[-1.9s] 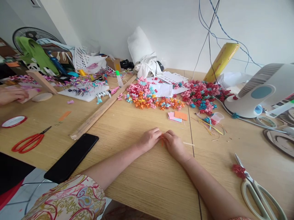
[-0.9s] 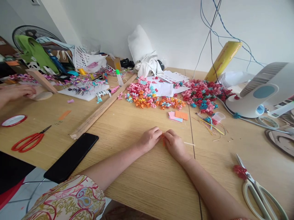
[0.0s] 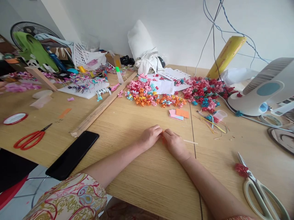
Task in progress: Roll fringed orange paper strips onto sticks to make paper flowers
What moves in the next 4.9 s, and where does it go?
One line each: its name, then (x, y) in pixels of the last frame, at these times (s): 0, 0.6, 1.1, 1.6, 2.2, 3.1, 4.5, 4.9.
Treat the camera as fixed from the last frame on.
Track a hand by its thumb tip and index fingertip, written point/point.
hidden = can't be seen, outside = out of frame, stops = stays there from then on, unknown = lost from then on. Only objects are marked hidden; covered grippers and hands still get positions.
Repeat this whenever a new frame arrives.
thin wooden stick: (187, 141) (190, 139) (191, 139) (177, 136) (173, 137) stops
fringed orange paper strip: (162, 136) (164, 136) (165, 137) (158, 134) (156, 134) (161, 133) stops
left hand: (161, 133)/(161, 135) (161, 133)/(160, 134) (161, 134)/(164, 133) (156, 129)/(163, 128) (155, 132)/(160, 129) (154, 133)/(160, 136) (158, 140)/(161, 136) (159, 142)/(161, 137)
right hand: (165, 138)/(163, 138) (167, 135)/(166, 135) (170, 135)/(168, 137) (184, 137)/(182, 139) (178, 137)/(177, 139) (180, 137)/(180, 141) (179, 136)/(179, 139) (179, 135)/(179, 139)

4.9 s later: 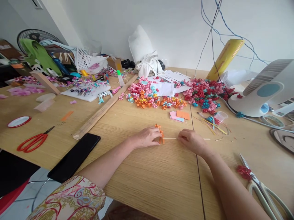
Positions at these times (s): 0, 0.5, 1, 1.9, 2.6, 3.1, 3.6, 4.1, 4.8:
thin wooden stick: (174, 138) (168, 139) (167, 139) (169, 136) (173, 133) (171, 135) (169, 137) (167, 137) (166, 138)
fringed orange paper strip: (161, 134) (160, 134) (162, 131) (163, 128) (163, 128) (163, 128) (164, 138) stops
left hand: (159, 144)/(162, 139) (159, 142)/(160, 140) (159, 139)/(160, 139) (158, 136)/(160, 136) (158, 136)/(162, 134) (156, 133)/(159, 134) (163, 137)/(162, 138) stops
right hand: (179, 137)/(180, 140) (173, 138)/(172, 141) (172, 138)/(171, 141) (174, 137)/(173, 139) (178, 135)/(177, 138) (177, 136)/(177, 138) (174, 137)/(172, 139) (172, 137)/(169, 139) (167, 138)/(166, 139)

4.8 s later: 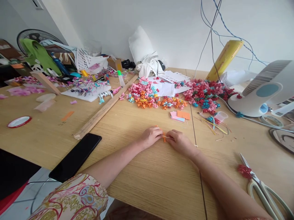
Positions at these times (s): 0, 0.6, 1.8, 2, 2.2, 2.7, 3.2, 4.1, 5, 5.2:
thin wooden stick: (167, 137) (191, 144) (191, 146) (190, 145) (189, 143) (191, 144) (189, 144) (187, 138) (185, 135) (184, 135)
fringed orange paper strip: (164, 137) (163, 134) (162, 135) (162, 136) (162, 136) (162, 137) (161, 135) (161, 135) (161, 132) (161, 132)
right hand: (168, 138)/(167, 139) (166, 135)/(165, 138) (164, 136)/(164, 139) (165, 135)/(164, 138) (165, 136)/(164, 139) (166, 136)/(164, 138) (164, 135)/(163, 137) (165, 135)/(161, 135) (163, 132)/(159, 134) (163, 132)/(160, 133)

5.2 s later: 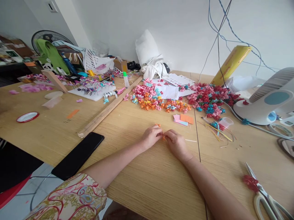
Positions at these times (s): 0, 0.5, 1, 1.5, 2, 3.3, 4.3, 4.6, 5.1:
thin wooden stick: (187, 140) (187, 140) (187, 140) (186, 140) (186, 140) (187, 144) stops

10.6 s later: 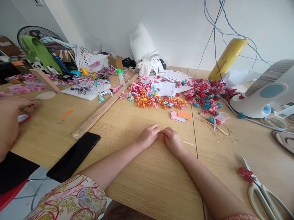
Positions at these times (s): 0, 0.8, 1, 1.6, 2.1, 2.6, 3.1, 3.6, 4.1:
thin wooden stick: (186, 142) (184, 141) (184, 141) (186, 141) (195, 140) (196, 139) (176, 138) (171, 136) (166, 135)
fringed orange paper strip: (163, 137) (162, 134) (161, 134) (162, 133) (163, 131) (165, 136) (161, 132) (160, 129) (160, 129)
left hand: (159, 133)/(160, 133) (159, 132)/(159, 133) (160, 132)/(159, 134) (161, 132)/(158, 133) (159, 132)/(161, 129) (160, 133)/(163, 133) (154, 130)/(164, 128) (155, 130)/(160, 131) (159, 141)/(159, 138)
right hand: (165, 135)/(161, 136) (164, 136)/(161, 135) (165, 136)/(161, 135) (165, 134)/(161, 133) (171, 132)/(168, 134) (172, 134)/(168, 136) (182, 138)/(181, 139) (177, 136)/(175, 138) (170, 134)/(168, 136)

